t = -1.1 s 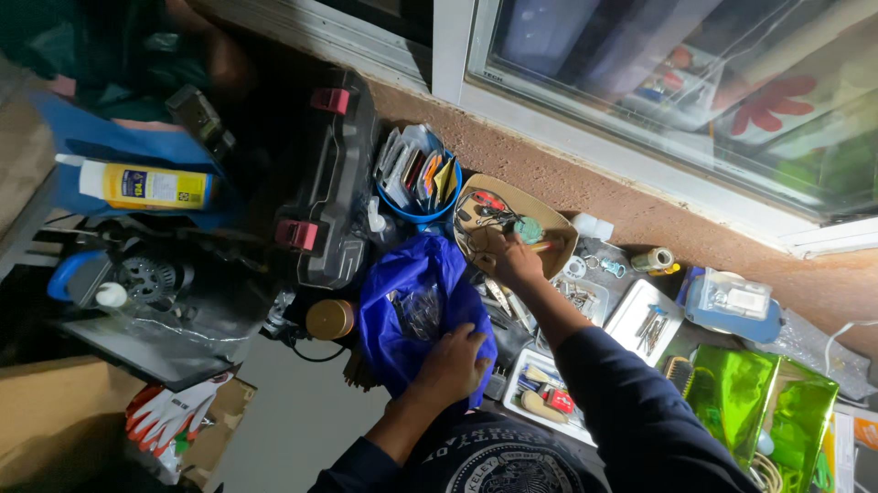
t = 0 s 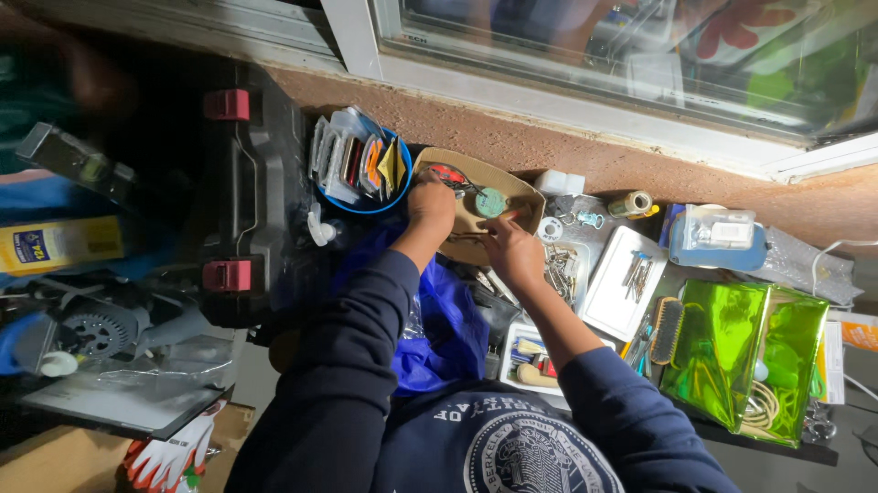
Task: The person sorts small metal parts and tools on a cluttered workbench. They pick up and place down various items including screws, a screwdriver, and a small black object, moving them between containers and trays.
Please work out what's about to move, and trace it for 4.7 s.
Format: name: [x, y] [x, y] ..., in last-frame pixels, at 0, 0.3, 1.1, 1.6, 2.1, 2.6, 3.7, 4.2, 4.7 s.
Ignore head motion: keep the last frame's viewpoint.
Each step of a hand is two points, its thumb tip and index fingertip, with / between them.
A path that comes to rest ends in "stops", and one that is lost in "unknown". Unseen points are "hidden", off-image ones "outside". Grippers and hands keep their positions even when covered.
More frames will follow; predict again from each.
red-handled screwdriver: [449, 174] [449, 174] [449, 174] [449, 174] [449, 174] [449, 174] [433, 175] [436, 199] [442, 199]
small red and black tool piece: hidden hidden [486, 265] [526, 292] [705, 343] hidden hidden hidden hidden
left hand: [438, 194]/[436, 199] [438, 197]/[437, 204] [479, 262]/[484, 260] [519, 302]/[517, 298] [536, 342]/[540, 337] [544, 338]/[547, 333] [457, 298]/[449, 267] [453, 298]/[446, 271] [453, 286]/[447, 266]
right hand: [483, 239]/[487, 228] [492, 241]/[494, 228] [488, 269]/[490, 260] [516, 300]/[522, 294] [698, 350]/[706, 342] [673, 347]/[677, 338] [449, 180]/[447, 175] [444, 190]/[446, 190] [435, 226]/[436, 197]

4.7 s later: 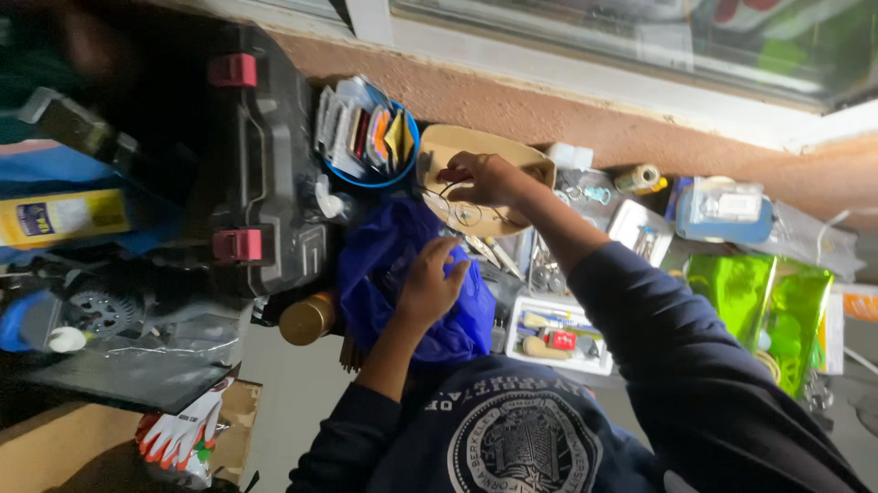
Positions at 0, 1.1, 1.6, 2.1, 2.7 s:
red-handled screwdriver: [454, 174] [616, 305] [626, 307] [546, 313] [541, 322]
left hand: [466, 262]/[460, 242] [516, 324]/[520, 308] [529, 320]/[534, 305] [514, 322]/[516, 306] [491, 304]/[492, 284]
right hand: [447, 202]/[447, 173] [611, 316]/[607, 292] [620, 316]/[617, 293] [561, 320]/[555, 311] [523, 275]/[516, 268]

